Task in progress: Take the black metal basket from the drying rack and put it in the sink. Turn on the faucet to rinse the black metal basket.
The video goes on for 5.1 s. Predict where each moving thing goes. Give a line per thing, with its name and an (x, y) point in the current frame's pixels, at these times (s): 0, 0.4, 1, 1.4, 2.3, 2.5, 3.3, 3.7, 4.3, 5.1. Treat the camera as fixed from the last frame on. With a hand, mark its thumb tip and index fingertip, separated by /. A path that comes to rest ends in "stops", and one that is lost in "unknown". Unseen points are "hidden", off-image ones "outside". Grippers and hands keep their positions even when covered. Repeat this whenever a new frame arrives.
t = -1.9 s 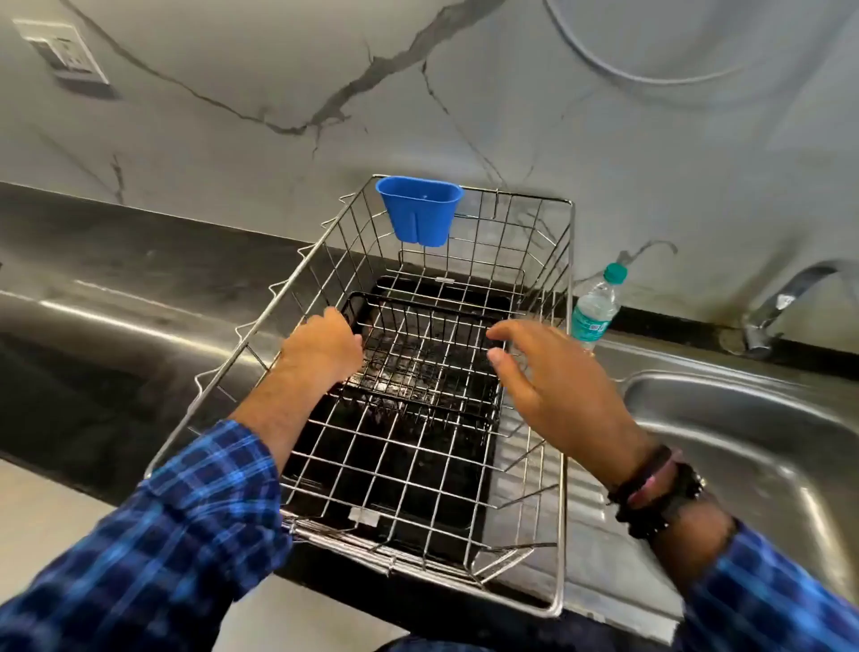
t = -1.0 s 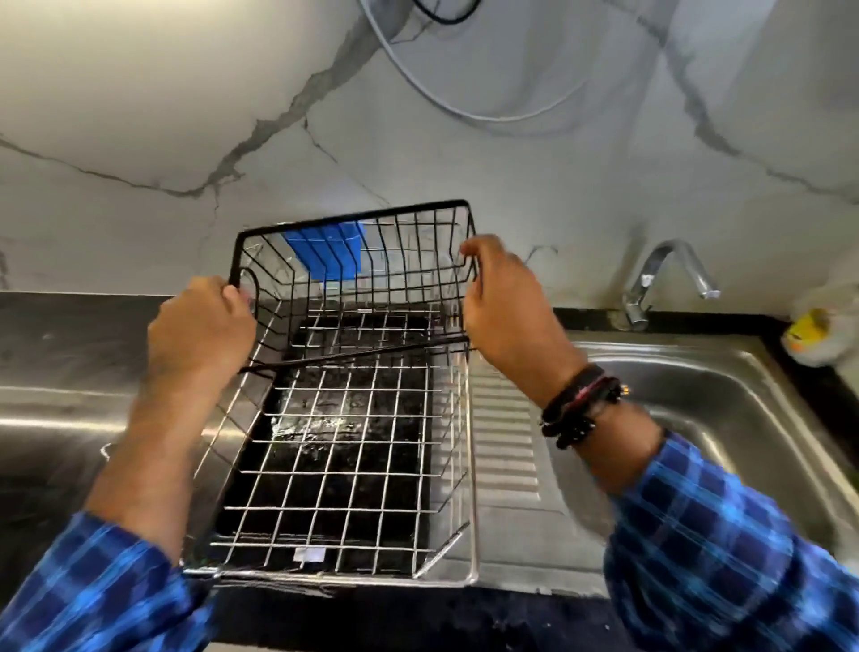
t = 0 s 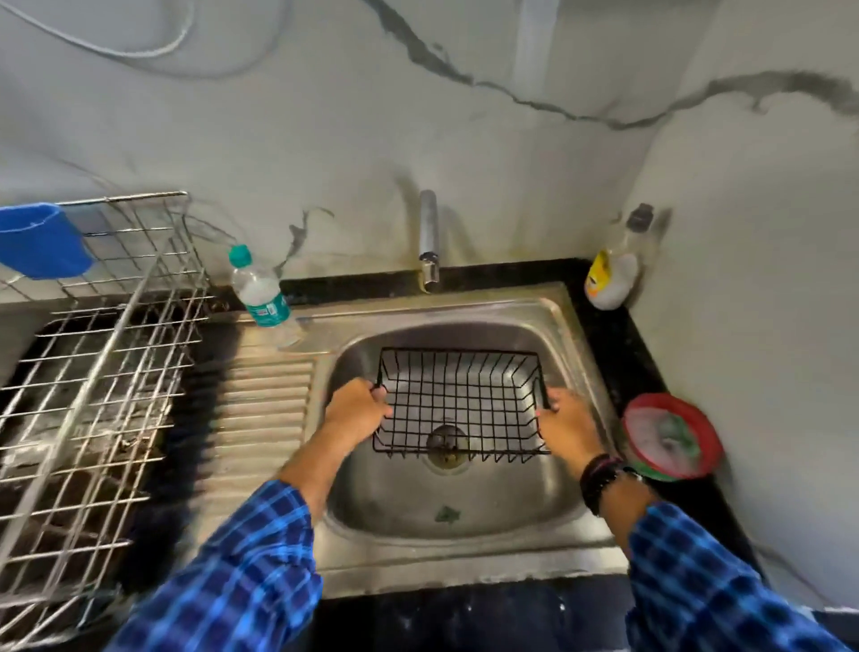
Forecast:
black wire basket: (460, 403) (446, 411) (447, 404) (447, 404) (447, 404) (451, 405) (473, 346) (466, 339) (484, 340) (493, 337)
left hand: (381, 394)/(379, 397) (381, 411)/(378, 416) (409, 305)/(406, 280) (441, 255)/(428, 254) (379, 380)/(374, 395) (399, 415)/(393, 430) (396, 341)/(416, 362) (389, 334)/(410, 349) (402, 327)/(423, 349) (401, 332)/(428, 350)
right hand: (541, 410)/(545, 389) (515, 408)/(517, 395) (494, 417)/(502, 391) (500, 463)/(494, 426) (489, 456)/(491, 439) (480, 445)/(477, 429) (451, 353)/(443, 347) (506, 300)/(499, 307) (463, 340)/(455, 344) (441, 372)/(448, 384)

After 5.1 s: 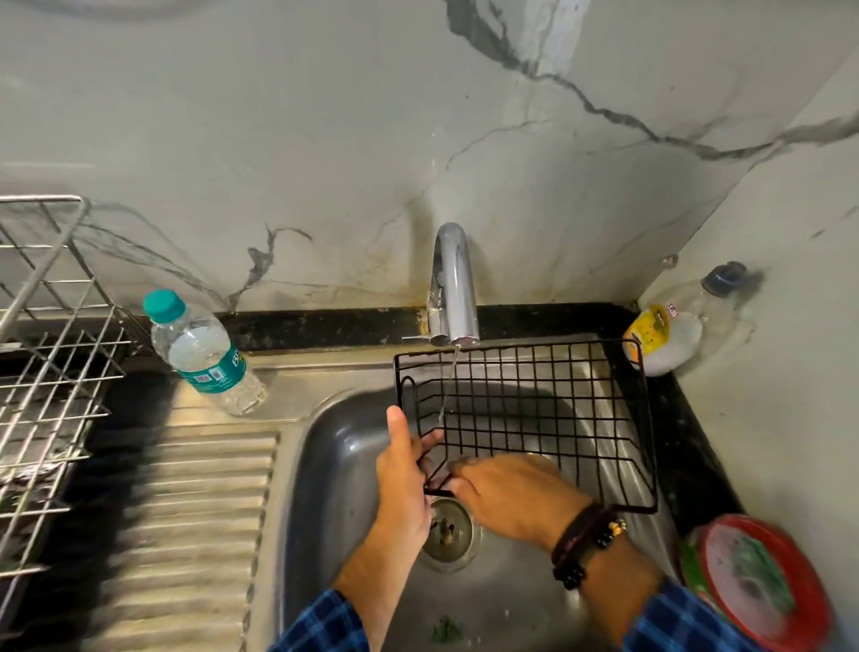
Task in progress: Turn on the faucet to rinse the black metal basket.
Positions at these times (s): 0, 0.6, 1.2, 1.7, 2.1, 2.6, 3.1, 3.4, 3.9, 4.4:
black wire basket: (523, 422) (446, 376) (493, 434) (461, 453) (465, 436) (374, 410) (440, 395) (441, 429) (450, 411) (506, 413)
left hand: (400, 411)/(433, 430) (319, 395)/(367, 405) (374, 420)/(406, 450) (357, 453)/(377, 511) (339, 423)/(374, 457) (273, 394)/(302, 424) (348, 399)/(372, 398) (342, 415)/(359, 396) (351, 363)/(379, 396) (401, 383)/(439, 380)
right hand: (456, 474)/(460, 481) (428, 434)/(429, 395) (473, 399)/(518, 379) (491, 369)/(495, 391) (453, 372)/(451, 391) (387, 461)/(413, 417) (364, 447)/(352, 441) (549, 347)/(536, 368) (529, 364)/(540, 377) (414, 372)/(406, 332)

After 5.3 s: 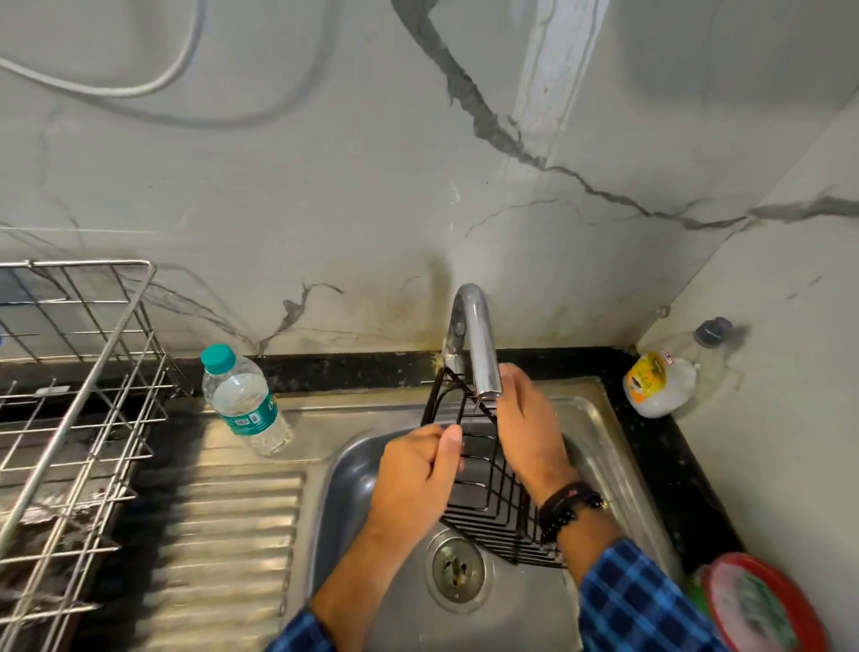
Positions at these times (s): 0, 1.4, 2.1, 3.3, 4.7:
black wire basket: (494, 473) (454, 456) (423, 488) (428, 462) (491, 464)
left hand: (454, 424)/(464, 466) (393, 426)/(397, 454) (333, 512)/(385, 527) (390, 535)/(446, 554) (390, 467)/(417, 512)
right hand: (497, 370)/(482, 383) (492, 436)/(524, 418) (489, 397)/(481, 392) (491, 478)/(482, 463) (446, 535)/(453, 472)

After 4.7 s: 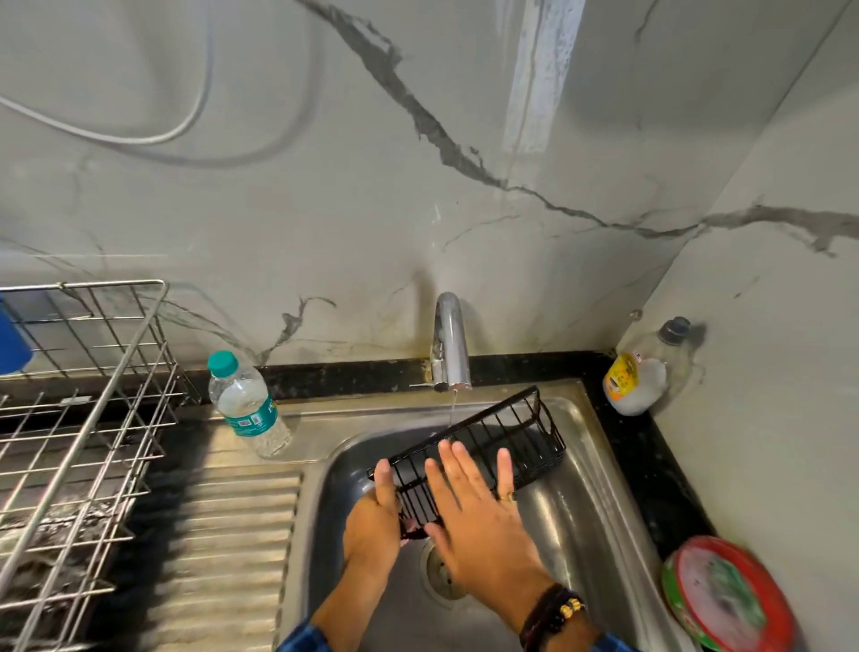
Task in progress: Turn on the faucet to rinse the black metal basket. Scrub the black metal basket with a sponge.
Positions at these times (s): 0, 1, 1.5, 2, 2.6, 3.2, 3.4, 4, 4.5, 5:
black wire basket: (472, 457) (484, 500) (489, 535) (515, 562) (542, 533) (545, 550) (569, 552) (561, 551) (571, 558) (542, 571)
green scrub sponge: (734, 596) (734, 596) (727, 594) (610, 542) (554, 495) hidden hidden hidden (557, 483) (580, 464)
left hand: (378, 461)/(405, 504) (393, 517)/(398, 493) (387, 535)/(387, 531) (407, 591)/(405, 575) (439, 600)/(446, 549) (425, 602)/(433, 603) (440, 595)/(456, 562) (439, 592)/(449, 571) (450, 603)/(448, 584) (421, 616)/(425, 594)
right hand: (429, 522)/(436, 464) (601, 514)/(595, 493) (688, 582)/(688, 573) (608, 552)/(602, 533) (558, 495)/(560, 474) (579, 542)/(570, 520) (488, 603)/(482, 576) (520, 570)/(511, 562) (541, 480)/(541, 465) (584, 466)/(580, 449)

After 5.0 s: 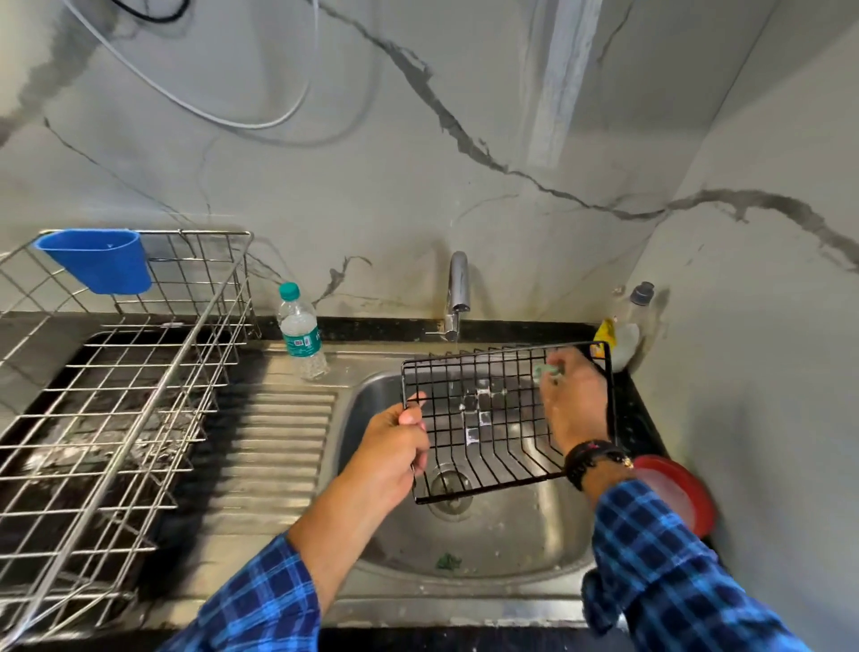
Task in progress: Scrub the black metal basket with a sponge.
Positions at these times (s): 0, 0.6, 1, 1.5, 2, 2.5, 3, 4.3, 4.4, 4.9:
black wire basket: (507, 421) (542, 427) (535, 405) (517, 403) (522, 407) (503, 395) (493, 403) (491, 419) (500, 416) (479, 371)
green scrub sponge: (548, 372) (476, 374) (485, 360) (452, 380) (418, 400) (491, 426) (522, 426) (491, 359) (503, 356) (483, 348)
left hand: (421, 452)/(425, 422) (442, 450)/(434, 426) (444, 449)/(442, 423) (434, 417)/(413, 400) (427, 425)/(407, 408) (400, 426)/(382, 411) (386, 428)/(383, 414) (405, 461)/(392, 435) (412, 467)/(398, 438) (457, 492)/(461, 422)
right hand: (551, 374)/(549, 362) (478, 374)/(475, 363) (470, 351)/(481, 348) (423, 451)/(424, 449) (430, 411)/(420, 402) (502, 414)/(501, 415) (551, 410)/(545, 407) (503, 347)/(513, 339) (518, 338)/(535, 333) (414, 393)/(417, 394)

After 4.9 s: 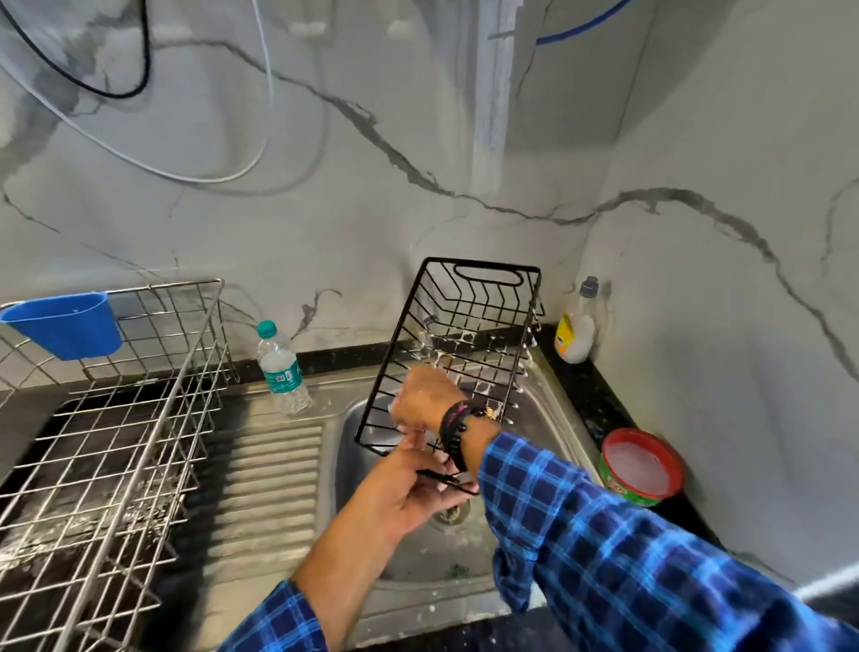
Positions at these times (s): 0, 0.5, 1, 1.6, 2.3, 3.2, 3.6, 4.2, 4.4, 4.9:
black wire basket: (456, 370) (465, 384) (460, 356) (437, 410) (445, 404) (468, 373) (471, 379) (474, 377) (475, 382) (477, 384)
green scrub sponge: (458, 347) (438, 342) (417, 337) (454, 380) (493, 424) (465, 420) (452, 418) (397, 424) (391, 371) (401, 449)
left hand: (453, 482)/(448, 420) (461, 495)/(450, 452) (429, 468)/(407, 439) (372, 451)/(385, 404) (390, 445)/(387, 375) (401, 429)/(403, 402) (398, 439)/(386, 416) (376, 389)/(397, 394) (341, 378)/(377, 403) (324, 368)/(356, 393)
right hand: (400, 402)/(403, 403) (447, 322)/(445, 313) (426, 312)/(428, 303) (503, 407)/(497, 410) (504, 413)/(499, 414) (412, 430)/(404, 430) (451, 394)/(449, 392) (399, 423)/(396, 424) (392, 363)/(388, 359) (406, 426)/(399, 422)

